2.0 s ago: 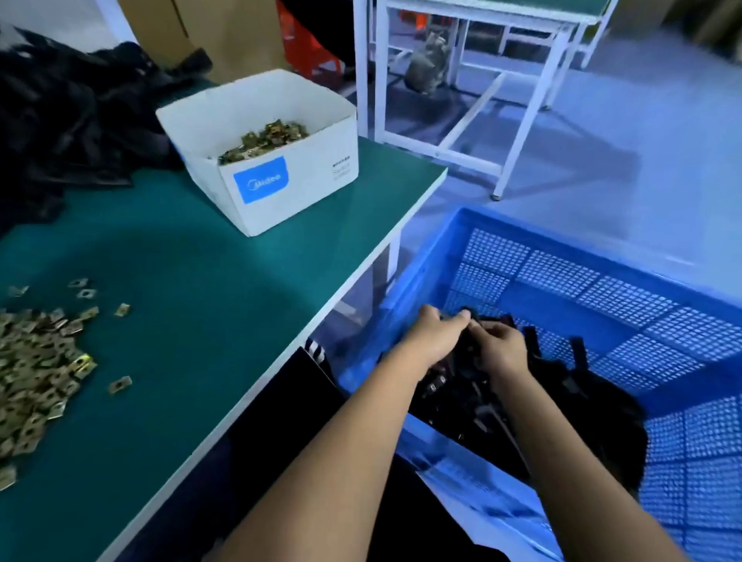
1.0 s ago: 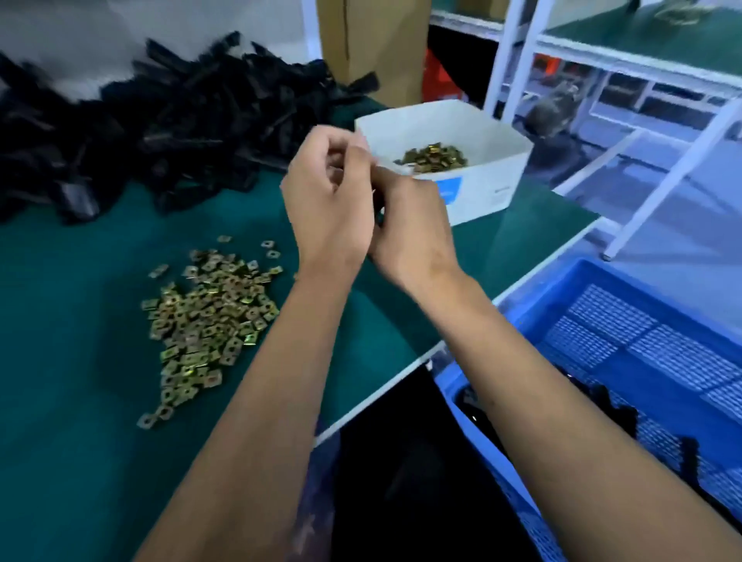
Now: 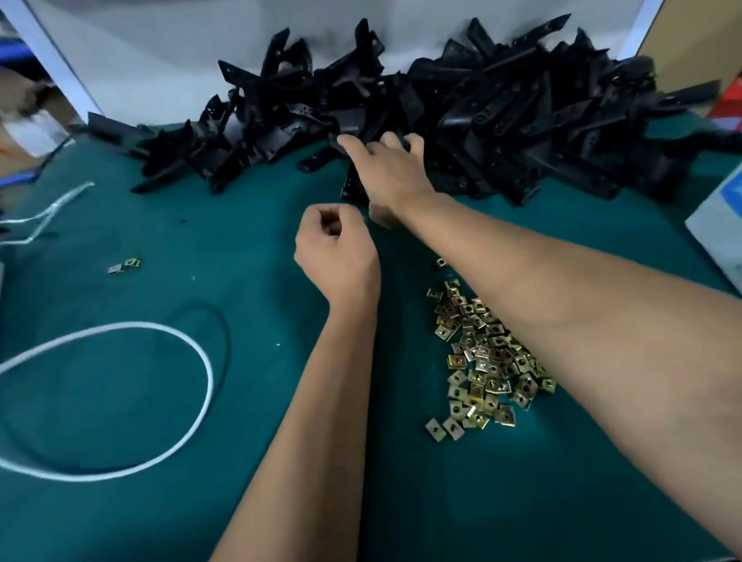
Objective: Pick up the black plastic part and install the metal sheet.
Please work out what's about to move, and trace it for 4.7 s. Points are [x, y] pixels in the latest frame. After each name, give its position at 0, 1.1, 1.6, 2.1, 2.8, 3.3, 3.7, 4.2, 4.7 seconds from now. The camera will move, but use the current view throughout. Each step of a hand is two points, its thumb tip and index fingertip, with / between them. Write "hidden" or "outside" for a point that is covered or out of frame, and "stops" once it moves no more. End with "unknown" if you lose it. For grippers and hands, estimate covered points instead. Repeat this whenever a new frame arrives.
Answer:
black plastic bracket: [357, 180] [298, 216] [310, 216] [324, 213] [366, 222] [368, 221] [368, 224] [370, 226] [332, 214]
small brass metal clip: hidden [433, 431] [416, 342] [415, 275] [427, 233] [428, 232] [428, 233] [425, 236] [385, 219]
left hand: [342, 215]/[352, 218] [355, 211]/[325, 193] [371, 222]/[361, 208] [380, 226]/[375, 212] [410, 239]/[411, 221] [408, 237]/[411, 223] [410, 240]/[422, 229] [420, 246]/[427, 231] [374, 217]/[358, 204]
right hand: [378, 200]/[346, 134] [429, 436]/[426, 403] [410, 362]/[408, 335] [414, 260]/[417, 272] [434, 231]/[429, 223] [435, 233]/[454, 216] [434, 232]/[457, 216] [431, 236]/[455, 223] [399, 311]/[410, 300]

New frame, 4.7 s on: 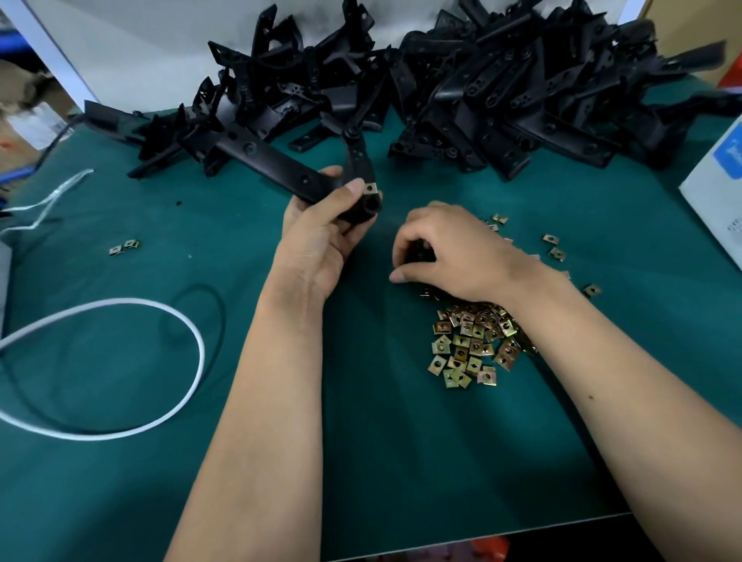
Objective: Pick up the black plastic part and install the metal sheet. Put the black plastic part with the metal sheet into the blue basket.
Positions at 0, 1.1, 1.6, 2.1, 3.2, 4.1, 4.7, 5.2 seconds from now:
black plastic bracket: [322, 189] [345, 206] [350, 205] [356, 205] [368, 215] [380, 201] outside outside
small brass metal clip: [371, 189] [380, 231] [382, 238] [384, 238] [378, 256] hidden hidden hidden
small brass metal clip: [397, 271] [400, 198] [400, 204] [402, 203] [420, 249] [433, 239] hidden hidden
left hand: [360, 187]/[344, 175] [376, 187]/[377, 190] [386, 197]/[379, 204] [394, 191]/[387, 200] [383, 237]/[394, 210] [375, 165]/[390, 191] outside outside
right hand: [387, 280]/[398, 269] [404, 205]/[405, 201] [402, 208]/[411, 184] [404, 212]/[401, 176] [367, 275]/[370, 245] [417, 242]/[400, 217] outside outside

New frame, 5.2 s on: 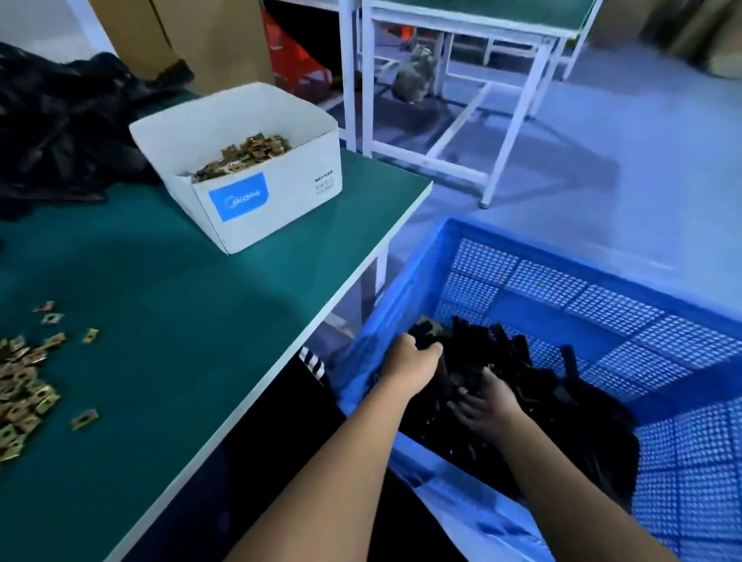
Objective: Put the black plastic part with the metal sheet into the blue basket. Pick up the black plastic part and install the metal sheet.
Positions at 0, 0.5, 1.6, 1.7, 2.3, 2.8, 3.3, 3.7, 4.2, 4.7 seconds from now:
left hand: [440, 344]/[423, 350] [426, 228]/[429, 225] outside outside outside outside outside outside outside outside
right hand: [479, 368]/[464, 382] [430, 275]/[427, 275] outside outside outside outside outside outside outside outside

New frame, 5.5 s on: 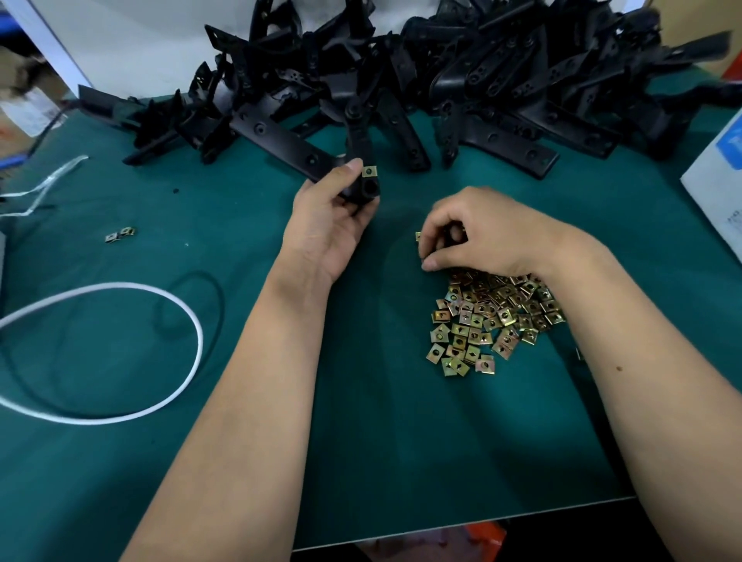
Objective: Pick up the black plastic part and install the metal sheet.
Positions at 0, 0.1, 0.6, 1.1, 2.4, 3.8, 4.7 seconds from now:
black plastic bracket: [326, 169] [323, 169] [359, 176] [367, 179] [379, 182] [382, 183] outside
small brass metal clip: [370, 172] [366, 179] [399, 203] [404, 209] [417, 213] [418, 206] hidden
small brass metal clip: [424, 261] [416, 238] [431, 165] [425, 174] [423, 172] [426, 168] hidden
left hand: [362, 169]/[354, 168] [362, 166]/[353, 165] [397, 184]/[388, 178] [404, 190]/[399, 182] [418, 197]/[417, 184] [419, 187]/[412, 182] outside
right hand: [422, 270]/[426, 260] [418, 247]/[422, 243] [439, 171]/[435, 165] [427, 179]/[436, 170] [428, 174]/[432, 160] [432, 168]/[428, 184] outside

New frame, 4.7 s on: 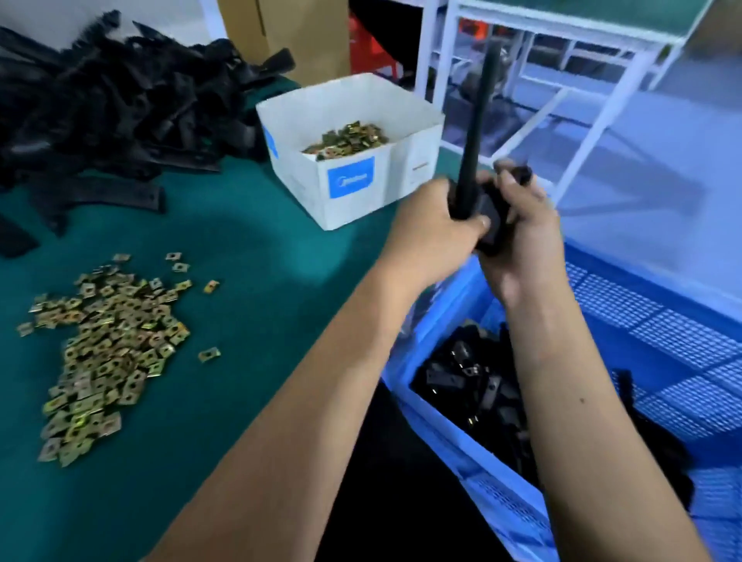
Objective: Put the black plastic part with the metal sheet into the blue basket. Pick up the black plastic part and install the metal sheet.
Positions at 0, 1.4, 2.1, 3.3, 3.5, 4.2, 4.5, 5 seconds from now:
small brass metal clip: hidden hidden hidden [29, 260] [23, 247] [4, 262] [2, 256] outside
left hand: [480, 225]/[479, 207] [58, 233]/[56, 232] outside outside outside outside stops
right hand: [494, 182]/[496, 172] [151, 228]/[156, 226] outside [40, 264]/[9, 256] [43, 260]/[5, 247] [12, 262]/[3, 255] outside/[1, 252] outside

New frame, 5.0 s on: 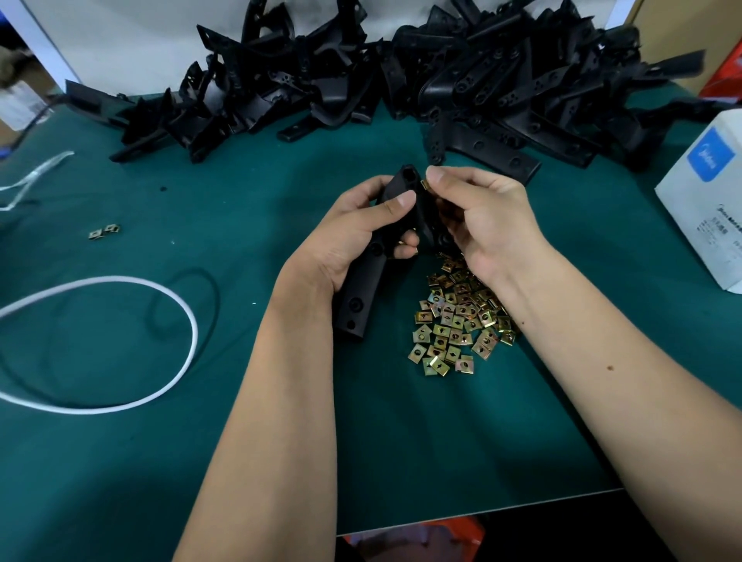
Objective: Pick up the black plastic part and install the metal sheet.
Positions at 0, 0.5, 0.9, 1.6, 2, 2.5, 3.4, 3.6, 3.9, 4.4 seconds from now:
black plastic bracket: [381, 235] [382, 235] [381, 234] [336, 213] [349, 222] [359, 228] [364, 225] [367, 225] [368, 225] [372, 221]
small brass metal clip: [425, 183] [414, 185] [411, 185] [373, 167] [350, 157] [382, 170] [385, 172] [389, 175] [390, 172] [388, 164]
small brass metal clip: hidden hidden hidden [409, 247] [407, 243] [417, 186] [417, 197] [419, 200] [417, 200] [416, 187]
left hand: [413, 201]/[412, 193] [409, 199]/[409, 196] [409, 198]/[407, 195] [331, 166]/[341, 177] [378, 188]/[364, 184] [405, 209]/[387, 192] [410, 212]/[391, 193] [410, 217]/[391, 196] [411, 213]/[391, 194] [379, 164]/[383, 181]
right hand: [427, 178]/[429, 180] [427, 178]/[412, 190] [429, 176]/[412, 196] [403, 261]/[416, 247] [412, 249]/[408, 242] [422, 191]/[421, 183] [421, 198]/[421, 195] [421, 200]/[422, 198] [422, 196]/[419, 196] [400, 199]/[409, 195]

